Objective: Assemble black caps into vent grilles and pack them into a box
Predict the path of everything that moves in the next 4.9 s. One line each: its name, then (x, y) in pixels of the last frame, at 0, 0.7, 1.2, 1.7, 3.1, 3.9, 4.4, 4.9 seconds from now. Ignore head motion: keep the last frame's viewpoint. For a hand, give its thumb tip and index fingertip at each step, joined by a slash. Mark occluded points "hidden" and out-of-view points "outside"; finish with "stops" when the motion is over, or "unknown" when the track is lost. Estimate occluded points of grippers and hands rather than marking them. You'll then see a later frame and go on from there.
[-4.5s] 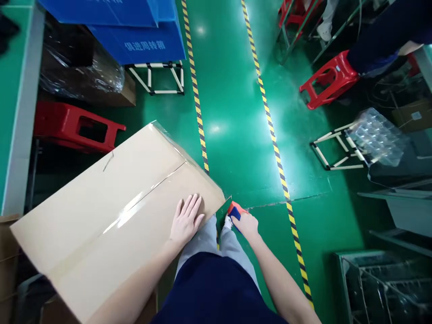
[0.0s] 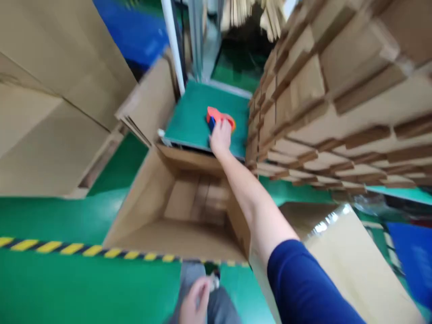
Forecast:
taped cardboard box: (331, 274) (369, 311) (325, 258) (346, 271) outside outside outside outside
orange and blue tape dispenser: (220, 121) (256, 128) (256, 128) (256, 128) hidden hidden hidden hidden
left hand: (212, 281)/(210, 281) (285, 269)/(273, 260) unknown
right hand: (214, 134)/(219, 121) (377, 210)/(361, 206) (343, 187)/(331, 197) (337, 196)/(330, 194) outside/(366, 320) outside outside outside

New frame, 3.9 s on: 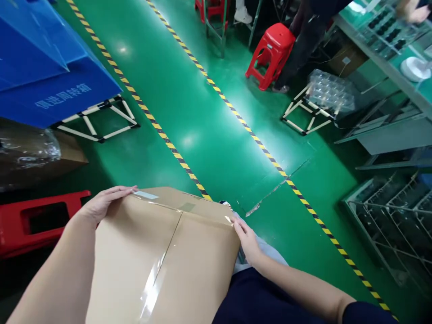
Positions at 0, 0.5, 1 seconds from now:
left hand: (134, 191)/(135, 190) (135, 192)/(145, 190) (134, 182)/(137, 184)
right hand: (237, 223)/(231, 220) (227, 216)/(225, 215) (194, 226)/(190, 210)

